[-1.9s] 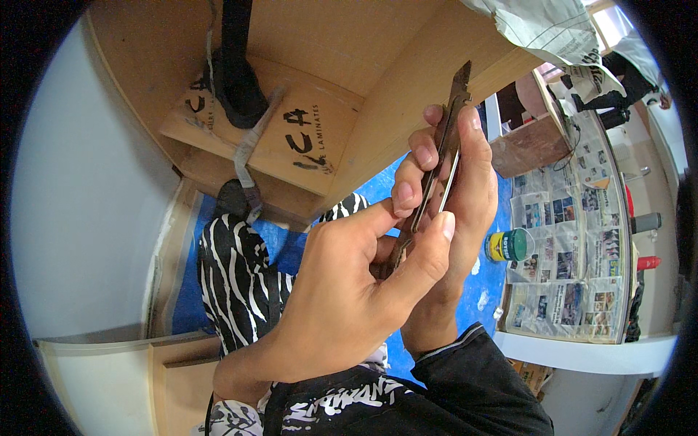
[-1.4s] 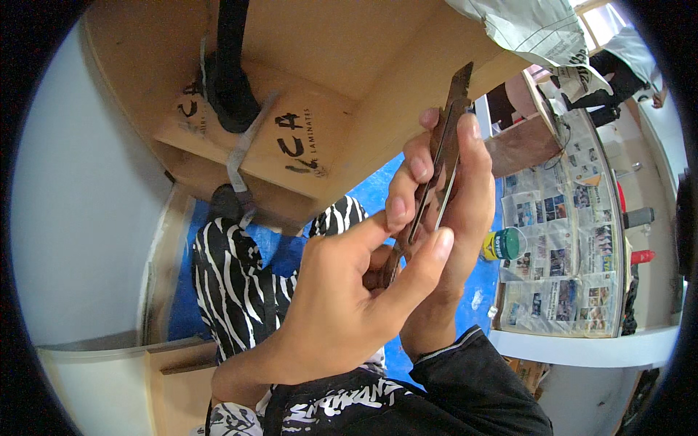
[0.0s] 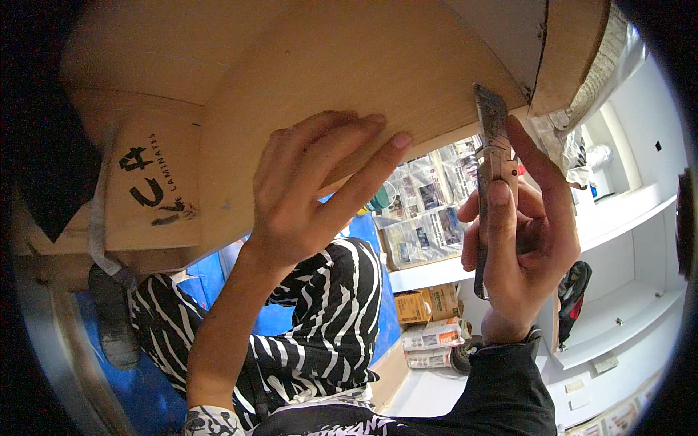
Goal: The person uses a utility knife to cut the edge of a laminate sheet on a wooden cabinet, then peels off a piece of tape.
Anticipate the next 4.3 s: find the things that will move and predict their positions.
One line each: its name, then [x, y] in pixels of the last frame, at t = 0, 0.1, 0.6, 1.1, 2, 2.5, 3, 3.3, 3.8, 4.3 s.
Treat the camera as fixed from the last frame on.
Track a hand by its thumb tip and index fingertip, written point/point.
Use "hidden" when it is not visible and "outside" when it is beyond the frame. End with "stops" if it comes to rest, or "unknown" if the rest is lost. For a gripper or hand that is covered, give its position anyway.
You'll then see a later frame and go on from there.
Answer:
metal utility knife: [491, 174] [485, 177] [501, 177] [507, 174] [522, 164] [510, 172] [520, 163] [512, 159] [504, 159] [498, 156]
left hand: [350, 168]/[398, 143] [347, 169]/[396, 144] [345, 169]/[390, 142] [366, 171]/[393, 140] [369, 171]/[395, 140] [363, 171]/[388, 145] [353, 166]/[377, 147] [353, 165]/[384, 141] [341, 154]/[435, 100] [339, 157]/[430, 100]
right hand: [498, 182]/[506, 130] [496, 184]/[503, 130] [507, 180]/[515, 131] [517, 182]/[508, 123] [524, 172]/[519, 116] [513, 181]/[511, 129] [516, 172]/[508, 120] [509, 170]/[505, 119] [505, 165]/[489, 115] [493, 159]/[478, 108]

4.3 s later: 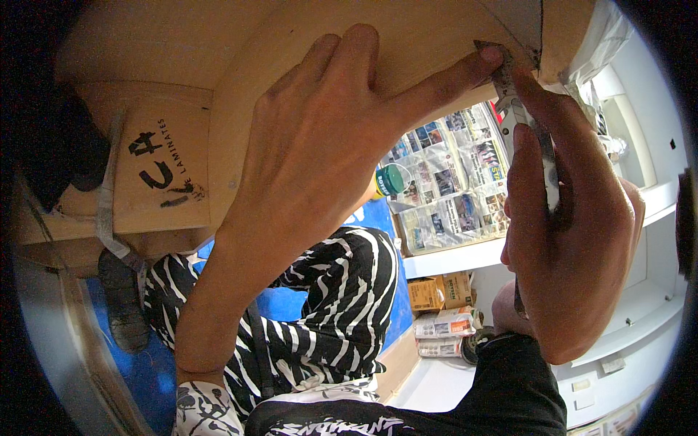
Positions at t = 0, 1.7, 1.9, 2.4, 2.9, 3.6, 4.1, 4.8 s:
metal utility knife: [534, 133] [524, 138] [524, 137] [520, 136] [505, 137] [489, 133] [514, 126] [510, 134]
left hand: [362, 131]/[461, 73] [359, 132]/[443, 73] [364, 133]/[463, 72] [367, 138]/[477, 85] [337, 121]/[414, 75] [368, 117]/[447, 84] [343, 122]/[420, 72] [352, 129]/[423, 78]
right hand: [530, 136]/[513, 82] [505, 130]/[494, 77] [511, 132]/[489, 77] [496, 129]/[485, 74] [493, 136]/[473, 82] [471, 136]/[460, 80] [498, 127]/[493, 73] [503, 137]/[487, 83]

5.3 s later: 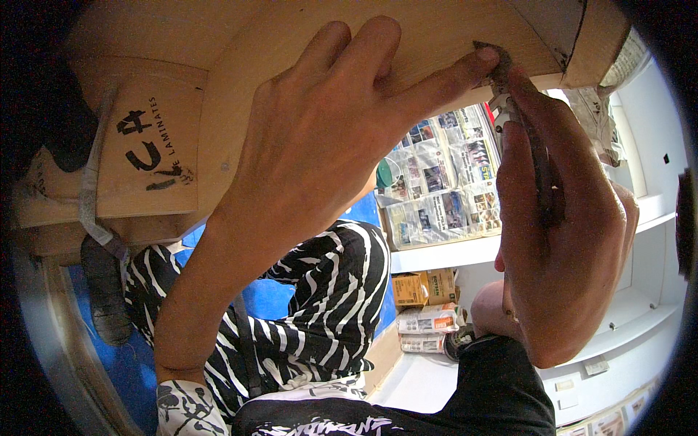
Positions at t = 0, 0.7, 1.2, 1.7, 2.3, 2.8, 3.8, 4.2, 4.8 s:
metal utility knife: [529, 135] [520, 135] [526, 139] [516, 140] [524, 131] [514, 134] [470, 138] [492, 131] [481, 135]
left hand: [366, 124]/[466, 73] [337, 106]/[423, 66] [338, 110]/[402, 73] [367, 126]/[460, 71] [334, 102]/[406, 65] [367, 116]/[452, 60] [361, 118]/[445, 58] [358, 125]/[448, 69] [379, 106]/[444, 40]
right hand: [520, 135]/[508, 81] [505, 133]/[496, 81] [507, 137]/[505, 81] [502, 144]/[497, 88] [509, 134]/[509, 79] [502, 137]/[492, 77] [464, 144]/[456, 85] [462, 126]/[452, 56] [462, 135]/[454, 68]

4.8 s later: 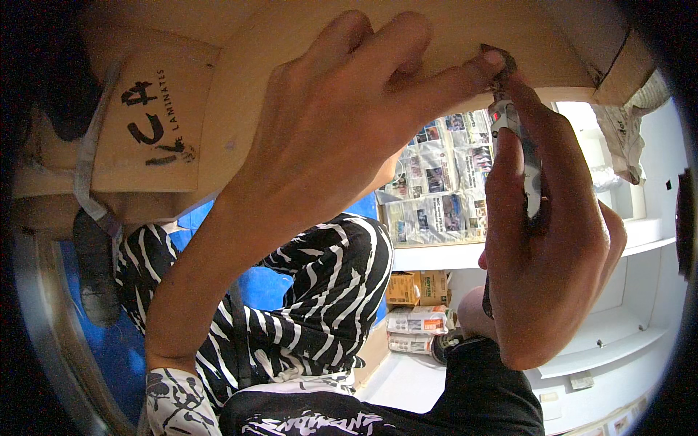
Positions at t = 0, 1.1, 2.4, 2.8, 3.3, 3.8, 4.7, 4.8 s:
metal utility knife: [523, 142] [494, 140] [404, 183] [394, 217] [454, 249] [381, 187] [414, 202] [422, 221]
left hand: [413, 98]/[492, 42] [401, 98]/[459, 57] [340, 168]/[374, 133] [284, 217]/[294, 190] [408, 94]/[437, 70] [389, 80]/[432, 47] [374, 145]/[388, 130] [366, 148]/[384, 131]
right hand: [505, 139]/[504, 71] [457, 124]/[450, 42] [386, 198]/[392, 130] [388, 224]/[406, 171] [455, 246]/[467, 215] [381, 178]/[375, 170] [433, 200]/[395, 186] [441, 221]/[401, 200]

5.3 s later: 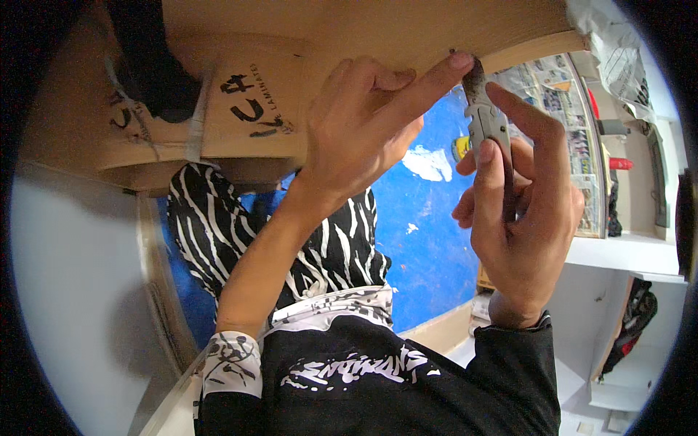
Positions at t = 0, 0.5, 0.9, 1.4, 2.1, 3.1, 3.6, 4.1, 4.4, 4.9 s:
metal utility knife: [490, 136] [474, 79] [474, 82] [461, 108] [460, 204] [456, 180] [434, 211] [446, 211] [457, 204] [463, 198]
left hand: [409, 104]/[452, 65] [411, 74]/[450, 11] [416, 77]/[454, 15] [401, 101]/[428, 50] [407, 112]/[416, 92] [398, 141]/[408, 124] [429, 203]/[426, 194] [392, 194]/[387, 190] [469, 129]/[504, 86] [531, 86]/[575, 64]
right hand: [488, 139]/[493, 92] [467, 76]/[451, 29] [465, 85]/[452, 36] [460, 116]/[449, 77] [459, 206]/[468, 178] [452, 185]/[460, 164] [433, 215]/[463, 183] [443, 212]/[473, 182] [459, 204]/[477, 181] [474, 197]/[471, 177]

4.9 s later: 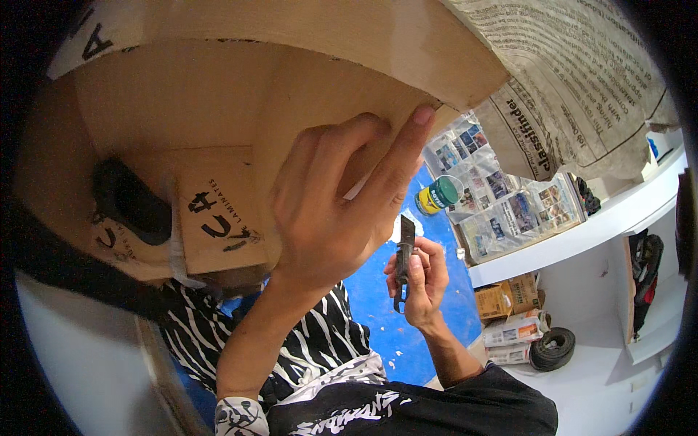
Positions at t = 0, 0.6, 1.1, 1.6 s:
metal utility knife: [404, 262] [390, 256] [371, 265] hidden
left hand: [400, 157]/[420, 122] [422, 123]/[403, 106] [410, 154]/[409, 114] [441, 141]/[438, 102]
right hand: [412, 257]/[406, 240] [399, 252]/[379, 248] [378, 250]/[360, 250] [365, 239]/[353, 243]

